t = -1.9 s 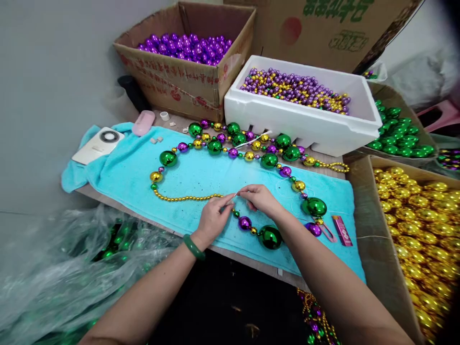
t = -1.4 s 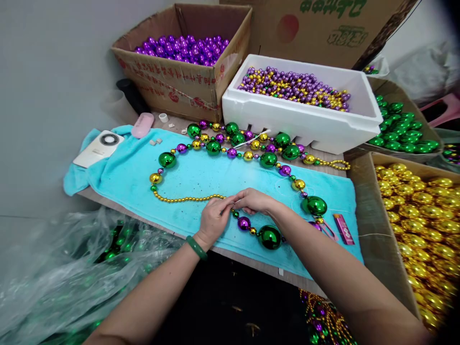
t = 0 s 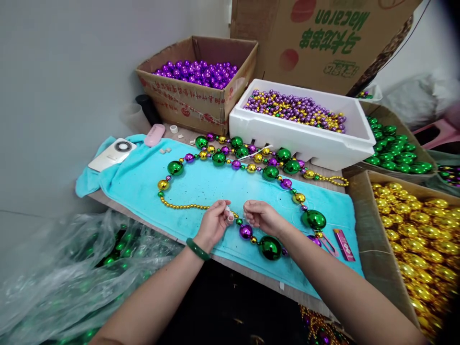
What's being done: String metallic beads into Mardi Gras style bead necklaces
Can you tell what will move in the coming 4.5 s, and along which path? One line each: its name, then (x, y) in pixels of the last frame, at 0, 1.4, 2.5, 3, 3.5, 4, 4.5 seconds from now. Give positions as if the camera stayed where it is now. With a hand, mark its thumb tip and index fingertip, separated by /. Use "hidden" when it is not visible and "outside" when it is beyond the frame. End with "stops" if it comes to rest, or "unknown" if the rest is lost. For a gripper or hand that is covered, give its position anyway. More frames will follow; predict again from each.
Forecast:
left hand: (228, 203)/(228, 204) (245, 212)/(246, 220) (236, 214)/(247, 206) (237, 212)/(243, 206) (229, 221)/(232, 225) (237, 204)/(237, 209) (238, 201)/(241, 206)
right hand: (244, 208)/(248, 211) (247, 205)/(243, 207) (239, 216)/(236, 217) (240, 215)/(243, 216) (266, 212)/(269, 214) (262, 197)/(265, 204) (249, 209)/(250, 206)

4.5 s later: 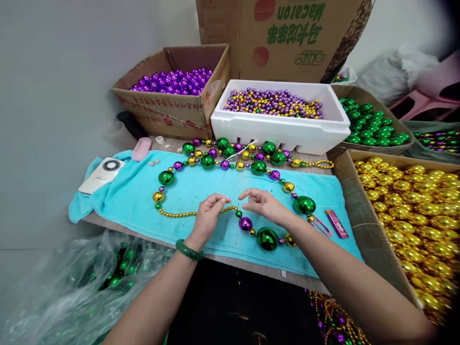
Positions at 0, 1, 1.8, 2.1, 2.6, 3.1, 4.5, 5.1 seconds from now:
green, purple and gold bead necklace: (245, 223) (293, 255) (269, 245) (268, 248) (268, 253) (272, 253) (267, 257) (273, 245)
pink thread snips: (321, 226) (321, 226) (334, 227) (285, 237) (280, 235) (282, 236) (333, 250) (328, 258)
pink lighter: (336, 223) (336, 223) (336, 223) (336, 223) (336, 223) (336, 223) (336, 223) (331, 215)
left hand: (227, 201)/(231, 204) (300, 231)/(294, 233) (281, 215)/(277, 219) (279, 216)/(275, 220) (280, 219)/(277, 224) (283, 220)/(278, 224) (290, 226)/(287, 232) (280, 222)/(282, 211)
right hand: (239, 206)/(240, 204) (326, 183)/(322, 187) (328, 230)/(326, 223) (288, 238)/(275, 235) (282, 237)/(273, 233) (281, 233)/(273, 235) (316, 247)/(316, 255) (336, 217)/(337, 219)

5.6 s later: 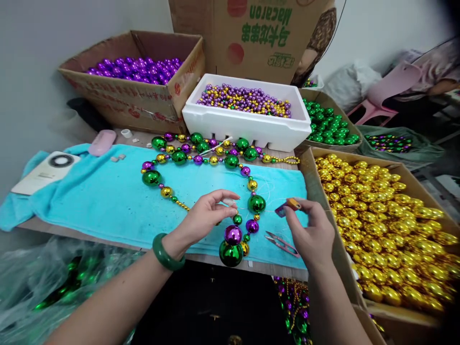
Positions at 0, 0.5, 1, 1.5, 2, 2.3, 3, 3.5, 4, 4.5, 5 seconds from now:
pink lighter: (288, 207) (257, 212) (248, 215) (254, 211) (253, 208) (254, 207) (256, 210) (256, 209) (256, 210) (255, 217) (252, 215)
left hand: (238, 211)/(239, 200) (238, 208)/(238, 200) (237, 210)/(239, 200) (237, 211)/(241, 203) (243, 225)/(240, 205) (244, 218)/(238, 206) (244, 217)/(238, 206) (243, 217)/(237, 205) (246, 219)/(238, 207) (247, 222)/(240, 210) (247, 223)/(240, 211)
right hand: (288, 208)/(293, 206) (251, 220)/(248, 212) (238, 220)/(238, 219) (240, 212)/(242, 216) (240, 210)/(243, 214) (241, 208)/(242, 212) (264, 200)/(245, 208) (250, 213)/(252, 208) (259, 198)/(245, 209) (253, 203)/(250, 220) (252, 206)/(246, 221)

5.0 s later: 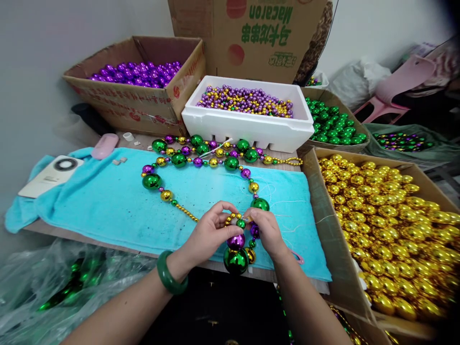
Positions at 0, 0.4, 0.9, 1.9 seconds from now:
pink lighter: (249, 220) hidden hidden (286, 211)
left hand: (244, 229)/(237, 216) (245, 229)/(238, 216) (243, 229)/(237, 216) (236, 222)/(232, 216)
right hand: (250, 210)/(244, 226) (250, 209)/(245, 223) (249, 211)/(246, 225) (233, 229)/(234, 216)

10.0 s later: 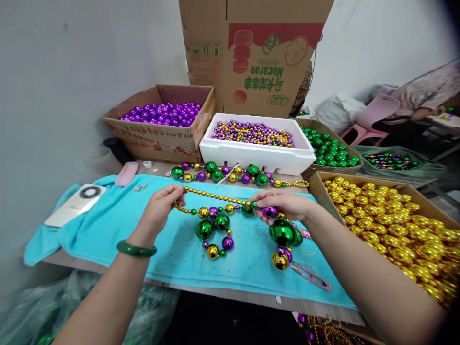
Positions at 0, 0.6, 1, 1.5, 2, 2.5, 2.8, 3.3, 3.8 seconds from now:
green, purple and gold bead necklace: (241, 218) (240, 224) (236, 231) (241, 231) (241, 231) (243, 230) (257, 215) (266, 274) (243, 248)
left hand: (185, 188)/(184, 194) (206, 204)/(203, 201) (215, 200)/(216, 199) (225, 208)/(227, 210) (230, 201)/(234, 198) (233, 199)/(226, 177) (238, 198)/(233, 177) (236, 189)/(231, 166) (234, 197)/(237, 196)
right hand: (257, 205)/(251, 205) (261, 202)/(259, 203) (238, 211)/(234, 199) (240, 203)/(237, 202) (235, 196)/(231, 199) (254, 90)/(247, 127) unknown

